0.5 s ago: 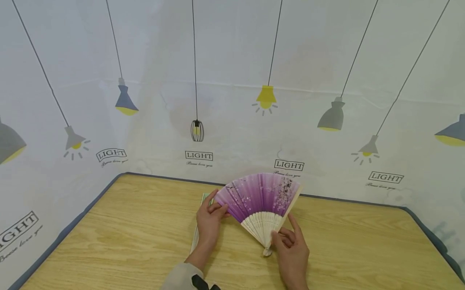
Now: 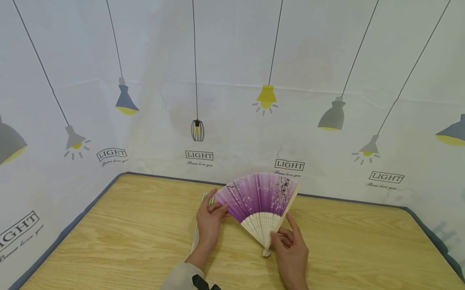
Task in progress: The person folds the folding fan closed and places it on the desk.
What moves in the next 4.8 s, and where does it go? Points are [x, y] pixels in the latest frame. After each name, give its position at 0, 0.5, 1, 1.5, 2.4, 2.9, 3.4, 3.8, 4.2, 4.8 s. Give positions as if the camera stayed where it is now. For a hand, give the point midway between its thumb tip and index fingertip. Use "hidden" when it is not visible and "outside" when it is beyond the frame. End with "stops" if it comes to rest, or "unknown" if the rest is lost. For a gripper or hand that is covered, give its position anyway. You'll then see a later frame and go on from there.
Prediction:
right hand: [279, 218] [278, 218] [278, 219] [277, 218] [274, 219] [273, 219] [271, 219] stops

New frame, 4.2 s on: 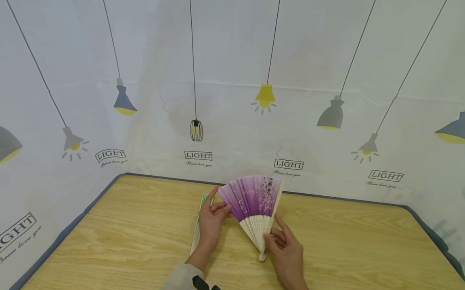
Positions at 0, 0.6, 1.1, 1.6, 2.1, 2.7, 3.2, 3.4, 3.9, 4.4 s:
right hand: [269, 220] [268, 220] [267, 221] [265, 221] [263, 221] [262, 223] [262, 224] [261, 223] stops

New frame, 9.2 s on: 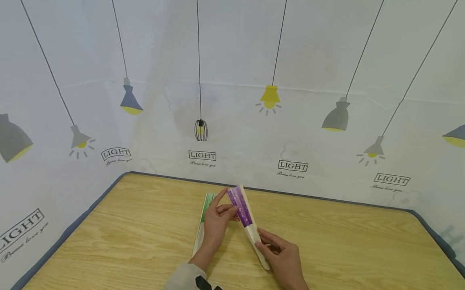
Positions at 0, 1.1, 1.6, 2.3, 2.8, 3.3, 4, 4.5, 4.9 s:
purple folding fan: [247, 224] [247, 225] [248, 226] [251, 227] [255, 233] [258, 235] [255, 235] [254, 242] [254, 242]
left hand: [232, 194] [233, 194] [232, 194] [241, 199] [249, 204] [251, 205] [252, 208] [255, 216] [255, 217]
right hand: [256, 231] [255, 231] [255, 231] [255, 230] [260, 224] stops

